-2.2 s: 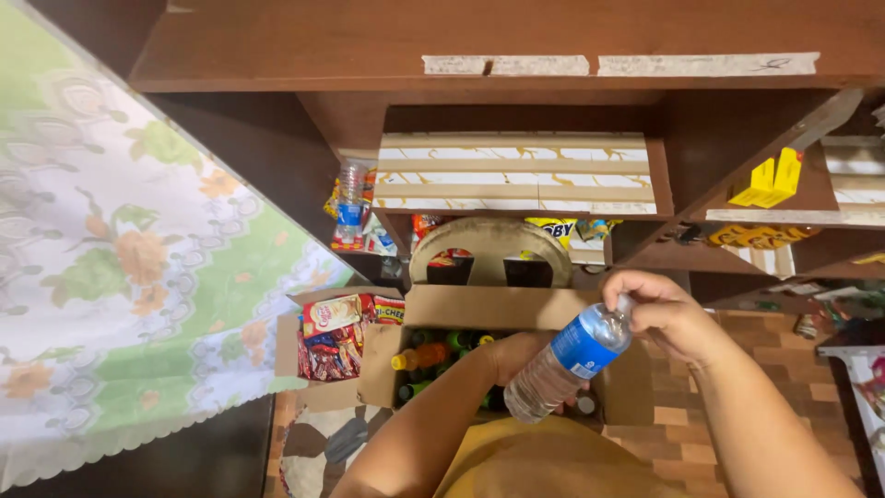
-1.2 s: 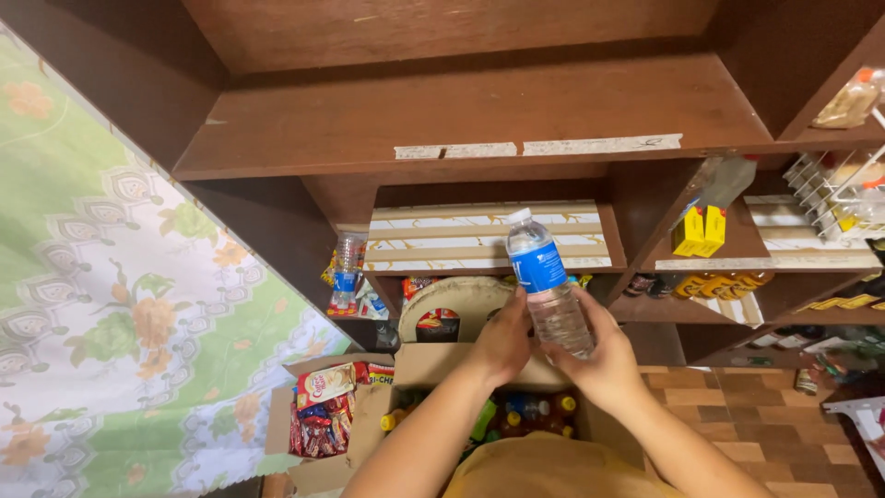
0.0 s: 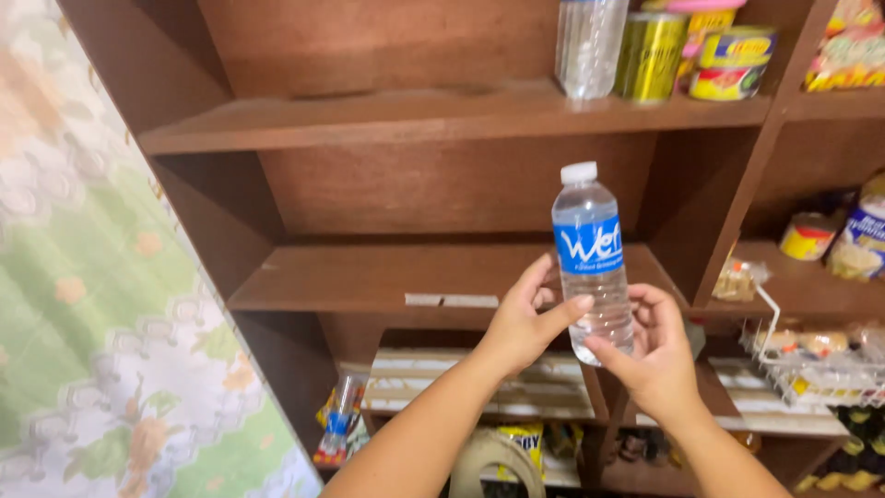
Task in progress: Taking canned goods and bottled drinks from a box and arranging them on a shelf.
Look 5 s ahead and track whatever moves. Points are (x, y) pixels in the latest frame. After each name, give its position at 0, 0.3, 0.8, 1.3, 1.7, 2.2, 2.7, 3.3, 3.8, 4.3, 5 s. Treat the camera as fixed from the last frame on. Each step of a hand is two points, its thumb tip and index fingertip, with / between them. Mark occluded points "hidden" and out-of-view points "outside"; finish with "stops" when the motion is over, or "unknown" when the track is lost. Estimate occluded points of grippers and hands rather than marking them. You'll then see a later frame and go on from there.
clear water bottle with blue label: (592, 263) (629, 123) (610, 21) (612, 34) (609, 34) (607, 36) (609, 36) (607, 34) (612, 33) (600, 53) (600, 53)
left hand: (590, 303)/(583, 260) (636, 192)/(619, 148) (615, 87)/(565, 43) (615, 105)/(567, 58) (609, 109)/(563, 59) (608, 109)/(565, 62) (613, 125)/(569, 72) (613, 122)/(564, 73) (616, 121)/(567, 72) (596, 116)/(552, 57) (572, 251)/(539, 185)
right hand: (591, 344)/(617, 288) (602, 231)/(645, 178) (620, 175)/(626, 143) (603, 188)/(616, 139) (602, 189)/(611, 137) (603, 189)/(611, 134) (604, 190)/(614, 136) (604, 190)/(614, 136) (609, 190)/(617, 135) (598, 187)/(633, 118) (599, 257)/(602, 199)

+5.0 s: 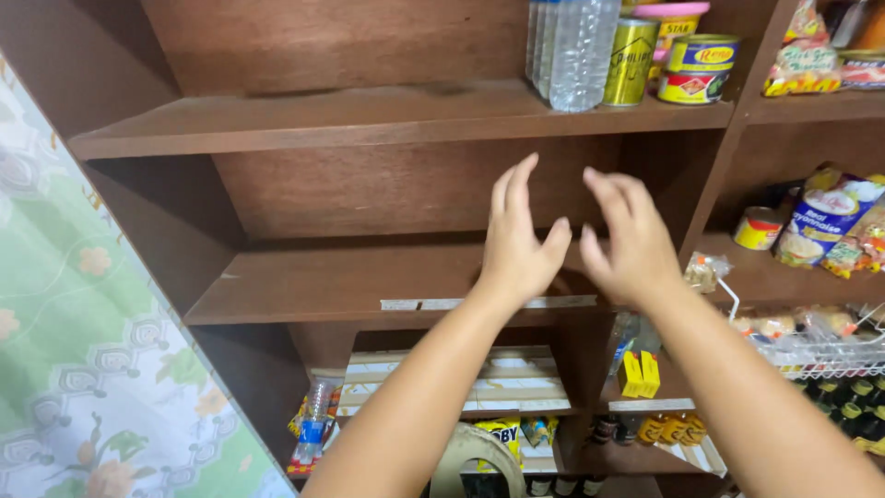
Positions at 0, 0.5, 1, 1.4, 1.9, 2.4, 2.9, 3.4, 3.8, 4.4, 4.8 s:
clear water bottle with blue label: hidden hidden outside outside outside outside outside outside outside outside (465, 488)
left hand: (562, 227)/(528, 161) (492, 427)/(477, 388) outside outside outside outside outside outside outside outside (450, 497)/(465, 477)
right hand: (588, 232)/(591, 174) (552, 431)/(546, 397) outside outside outside outside (551, 493)/(542, 461) outside outside outside outside/(473, 497)

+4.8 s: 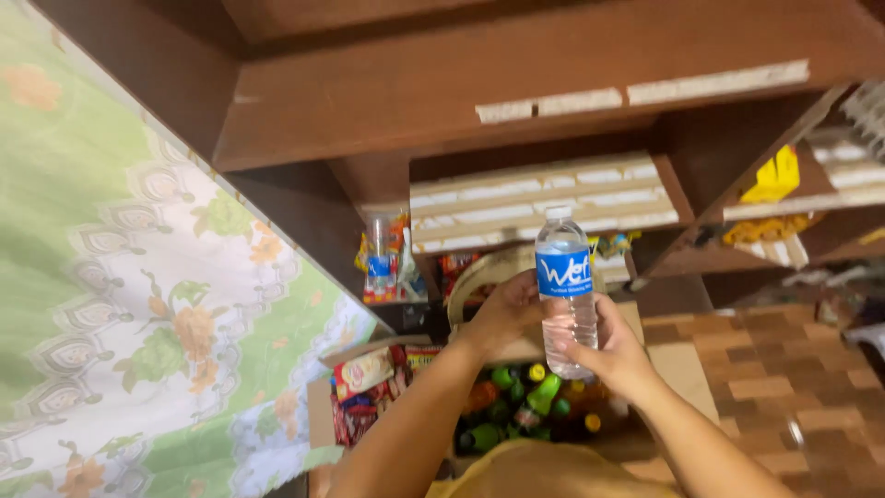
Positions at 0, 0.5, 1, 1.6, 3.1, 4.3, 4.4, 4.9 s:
clear water bottle with blue label: (567, 293) outside outside outside outside outside outside outside
left hand: (559, 302)/(565, 283) (800, 75)/outside outside outside outside outside outside outside
right hand: (562, 348)/(569, 303) (693, 110)/outside outside outside outside outside outside outside

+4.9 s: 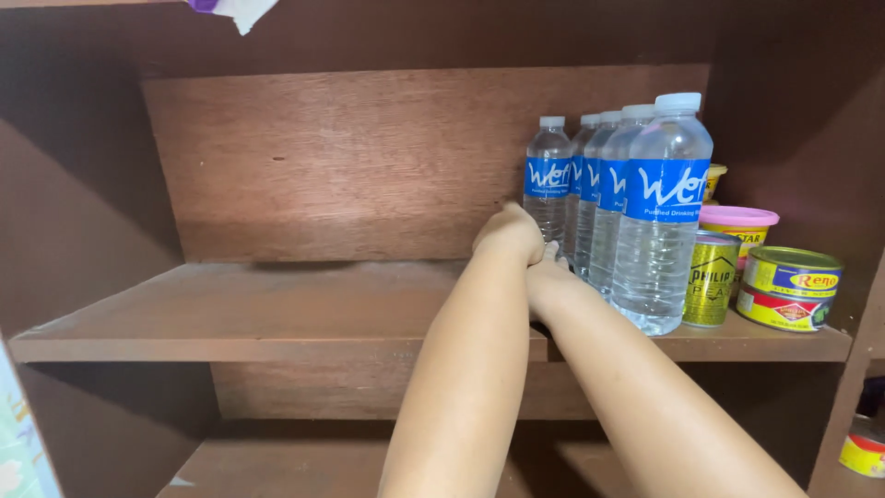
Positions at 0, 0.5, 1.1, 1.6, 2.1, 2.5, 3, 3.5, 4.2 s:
clear water bottle with blue label: (548, 187) (557, 162) stops
left hand: (528, 237)/(506, 205) (525, 196)/(521, 150) outside outside outside outside outside outside outside
right hand: (478, 272)/(507, 242) (491, 263)/(516, 254) outside outside outside outside outside outside outside

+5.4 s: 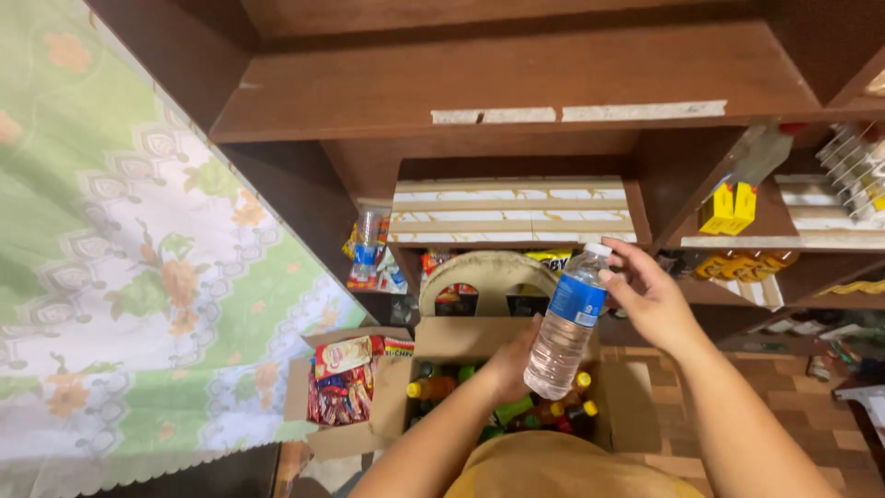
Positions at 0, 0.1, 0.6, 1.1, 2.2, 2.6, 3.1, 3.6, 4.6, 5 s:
clear water bottle with blue label: (567, 321) (572, 307) (579, 287) (581, 266) outside outside outside outside outside outside
left hand: (541, 319)/(574, 336) (540, 311)/(576, 326) (551, 299)/(568, 297) (585, 307)/(554, 254) (692, 37)/outside outside outside outside outside outside
right hand: (606, 275)/(604, 247) (607, 261)/(605, 228) (625, 251)/(617, 225) (577, 326)/(603, 269) (720, 20)/outside outside outside outside outside outside

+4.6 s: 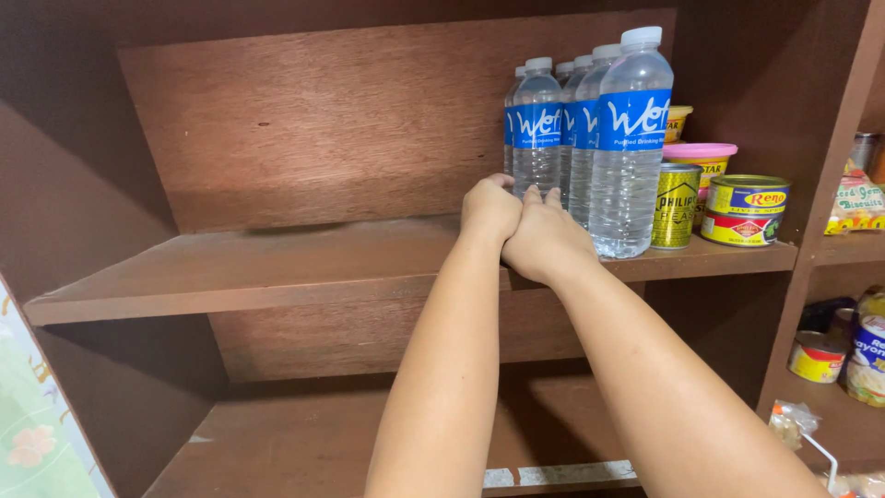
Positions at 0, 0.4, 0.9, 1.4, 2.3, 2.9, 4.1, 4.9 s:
left hand: (526, 194)/(512, 182) (520, 195)/(515, 181) (522, 195)/(512, 181) (502, 174)/(506, 156) outside outside outside outside
right hand: (498, 223)/(541, 185) (499, 236)/(536, 186) (499, 231)/(539, 182) (511, 214)/(532, 174) outside outside outside outside

